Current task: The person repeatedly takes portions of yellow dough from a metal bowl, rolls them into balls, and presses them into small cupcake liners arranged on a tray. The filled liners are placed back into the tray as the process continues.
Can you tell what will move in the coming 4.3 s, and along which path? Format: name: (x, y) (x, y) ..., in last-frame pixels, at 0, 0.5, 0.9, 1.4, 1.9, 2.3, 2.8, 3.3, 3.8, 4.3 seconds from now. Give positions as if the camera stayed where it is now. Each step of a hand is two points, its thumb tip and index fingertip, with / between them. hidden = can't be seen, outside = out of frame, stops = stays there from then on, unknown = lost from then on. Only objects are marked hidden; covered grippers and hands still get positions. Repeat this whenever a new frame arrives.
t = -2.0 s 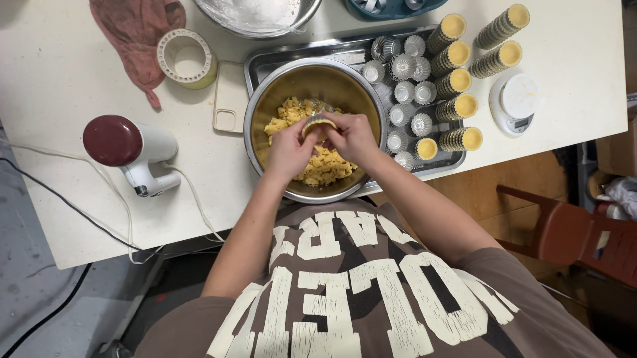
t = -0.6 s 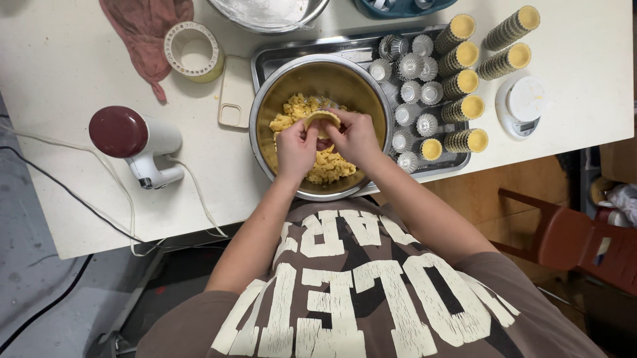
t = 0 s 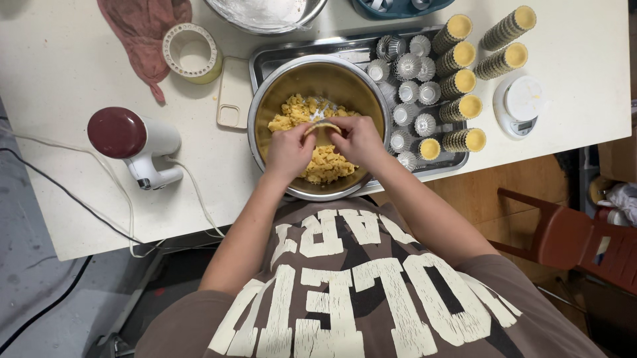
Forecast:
dough-lined fluted metal tart mold: (322, 130) (327, 130) (331, 141) (342, 135) (337, 150) (340, 137) (341, 145) (339, 144) (344, 137) (347, 132)
left hand: (317, 131)/(316, 124) (320, 131)/(319, 120) (321, 123)/(324, 131) (315, 126)/(309, 114) (326, 125)/(324, 138) (324, 125)/(318, 118) (329, 126)/(329, 140) (336, 130)/(326, 137) (321, 123)/(320, 132) (340, 137)/(335, 151)
right hand: (330, 132)/(324, 120) (333, 129)/(328, 112) (328, 139)/(321, 142) (342, 135)/(346, 121) (335, 144)/(328, 141) (341, 138)/(343, 128) (339, 142)/(333, 138) (340, 139)/(339, 135) (344, 138)/(341, 125) (348, 129)/(345, 120)

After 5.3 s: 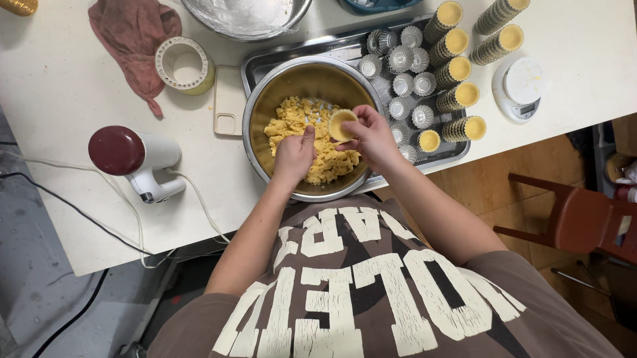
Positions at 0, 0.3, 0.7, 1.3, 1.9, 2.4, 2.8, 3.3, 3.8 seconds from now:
dough-lined fluted metal tart mold: (343, 125) (338, 126) (342, 126) (338, 140) (336, 140) (343, 131) (338, 139) (344, 148) (347, 146)
left hand: (314, 128)/(315, 153) (334, 136)/(326, 154) (331, 142)/(334, 149) (325, 130)/(321, 137) (319, 127)/(320, 131) (325, 139)/(328, 143) (310, 134)/(323, 139) (329, 130)/(342, 121) (333, 128)/(329, 111)
right hand: (347, 122)/(349, 118) (342, 127)/(343, 115) (342, 126)/(339, 122) (339, 135)/(341, 130) (337, 135)/(334, 129) (343, 126)/(338, 120) (340, 131)/(338, 125) (342, 139)/(339, 131) (344, 142)/(338, 134)

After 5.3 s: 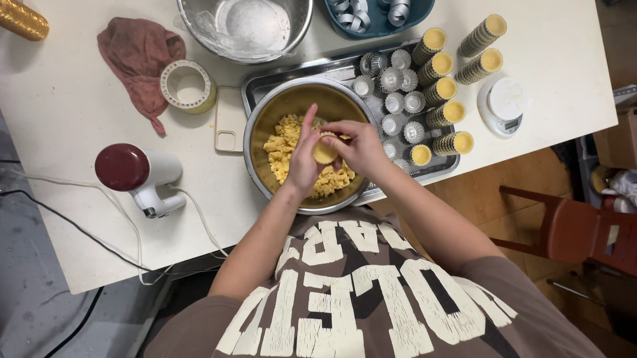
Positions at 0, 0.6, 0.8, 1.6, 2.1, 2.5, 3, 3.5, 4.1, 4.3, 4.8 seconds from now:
left hand: (316, 131)/(317, 108) (306, 131)/(317, 113) (308, 130)/(320, 115) (308, 131)/(324, 122) (303, 126)/(321, 120) (300, 127)/(318, 132) (315, 138)/(311, 150) (307, 135)/(307, 130) (310, 137)/(314, 154) (313, 139)/(312, 134) (309, 134)/(313, 152)

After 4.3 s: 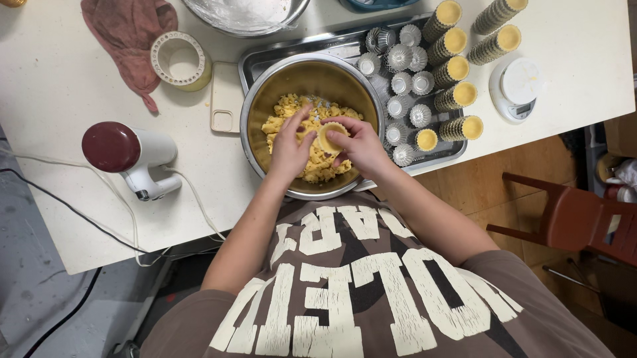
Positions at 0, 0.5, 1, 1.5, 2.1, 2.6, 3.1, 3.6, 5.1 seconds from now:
dough-lined fluted metal tart mold: (332, 137) (327, 137) (329, 138) (331, 136) (332, 133) (336, 166) (312, 131) (314, 158) (317, 163)
left hand: (313, 124)/(312, 118) (309, 118)/(313, 137) (315, 124)/(310, 137) (318, 127)/(310, 134) (307, 127)/(309, 147) (321, 152)/(325, 160) (299, 125)/(297, 130) (295, 144)/(290, 136) (299, 148)/(324, 155)
right hand: (329, 133)/(324, 126) (324, 133)/(320, 128) (325, 134)/(326, 125) (330, 134)/(325, 123) (334, 131)/(335, 120) (335, 161)/(328, 159) (312, 130)/(309, 122) (312, 154)/(315, 146) (315, 159)/(313, 147)

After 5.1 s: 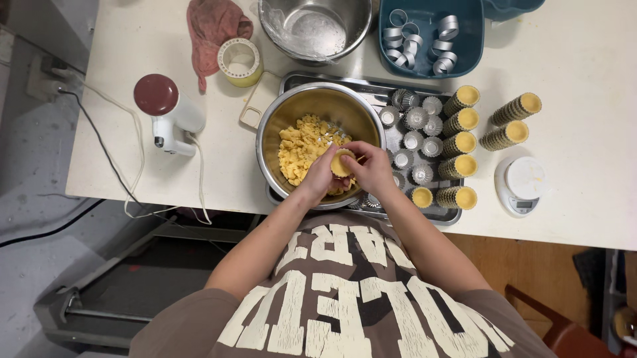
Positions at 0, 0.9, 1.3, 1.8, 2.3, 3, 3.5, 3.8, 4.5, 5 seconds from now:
dough-lined fluted metal tart mold: (342, 163) (354, 187) (384, 201) (435, 209) (482, 218) (434, 190) (397, 176) (385, 170) (388, 172) (422, 190)
left hand: (332, 144)/(350, 159) (355, 165)/(367, 159) (386, 178)/(400, 177) (440, 186)/(450, 194) (484, 198)/(489, 188) (430, 165)/(435, 156) (400, 149)/(408, 139) (389, 144)/(398, 131) (394, 147)/(406, 142) (430, 162)/(441, 165)
right hand: (343, 158)/(344, 149) (355, 178)/(353, 176) (381, 201)/(386, 185) (446, 209)/(442, 197) (489, 212)/(483, 203) (438, 181)/(435, 175) (395, 167)/(393, 161) (388, 160)/(385, 152) (394, 170)/(391, 158) (441, 184)/(429, 178)

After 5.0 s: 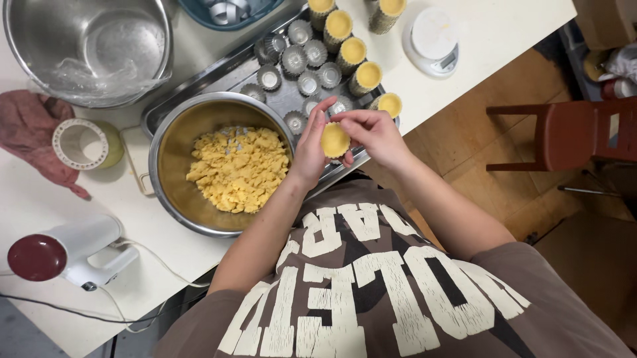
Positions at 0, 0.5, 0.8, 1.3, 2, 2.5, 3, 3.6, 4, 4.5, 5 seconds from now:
dough-lined fluted metal tart mold: (334, 140) (369, 118) (383, 102) (388, 103) (382, 102) (391, 105) (394, 104) (385, 105) (379, 102) (360, 113) (361, 112)
left hand: (318, 111)/(336, 99) (363, 92)/(361, 74) (372, 73)/(373, 59) (379, 73)/(380, 61) (368, 71)/(382, 69) (378, 75)/(389, 74) (374, 76)/(389, 72) (362, 80)/(378, 76) (343, 92)/(349, 87) (302, 125)/(315, 113) (285, 132)/(301, 117)
right hand: (346, 123)/(333, 122) (369, 104)/(364, 95) (381, 97)/(375, 81) (384, 92)/(377, 92) (405, 84)/(392, 77) (403, 93)/(394, 89) (399, 99)/(389, 82) (391, 108)/(383, 83) (386, 121)/(372, 90) (369, 121)/(360, 100) (371, 122)/(360, 99)

